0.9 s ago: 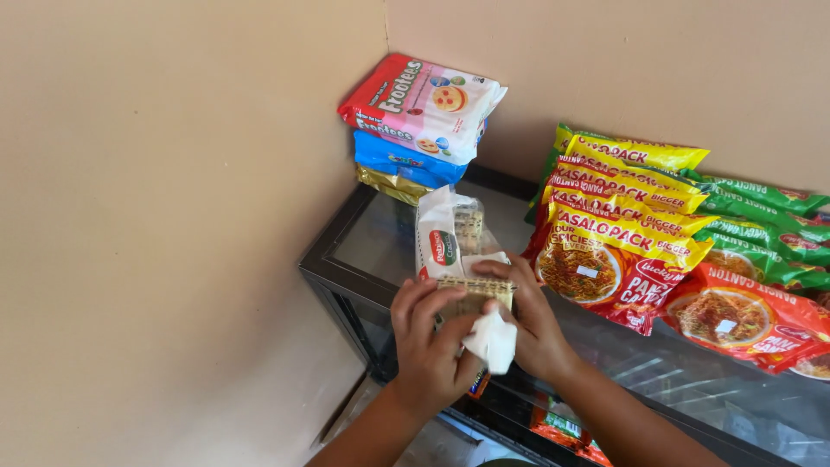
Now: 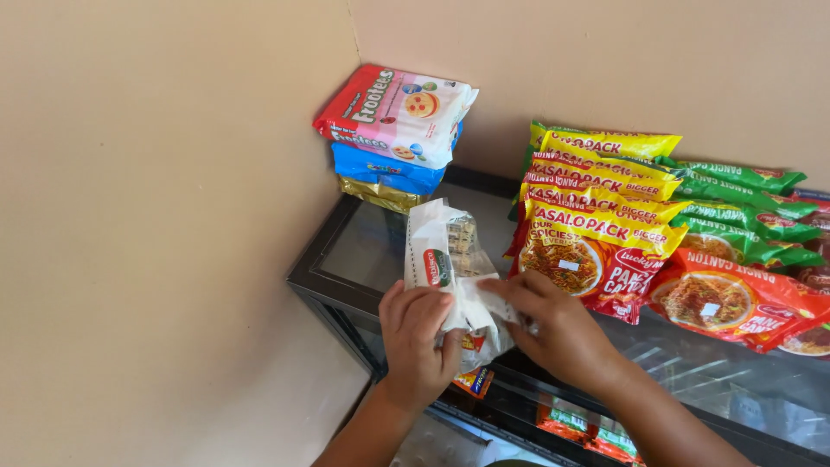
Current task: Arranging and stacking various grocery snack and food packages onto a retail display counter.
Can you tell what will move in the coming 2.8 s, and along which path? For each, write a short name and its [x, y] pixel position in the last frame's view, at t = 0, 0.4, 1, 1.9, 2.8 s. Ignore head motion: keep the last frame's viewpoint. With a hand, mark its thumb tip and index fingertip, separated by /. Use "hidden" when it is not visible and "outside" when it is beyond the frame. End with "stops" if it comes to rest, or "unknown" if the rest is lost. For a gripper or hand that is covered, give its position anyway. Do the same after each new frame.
white and clear cracker pack: [454, 276] [459, 278] [466, 268] [450, 256] [499, 191]
left hand: [459, 320]/[450, 301] [493, 324]/[486, 306] [477, 288]/[469, 280] [485, 327]/[430, 263] [509, 219]/[487, 162]
right hand: [510, 326]/[486, 286] [506, 290]/[507, 286] [502, 294]/[506, 287] [466, 306]/[470, 300] [478, 278]/[501, 217]

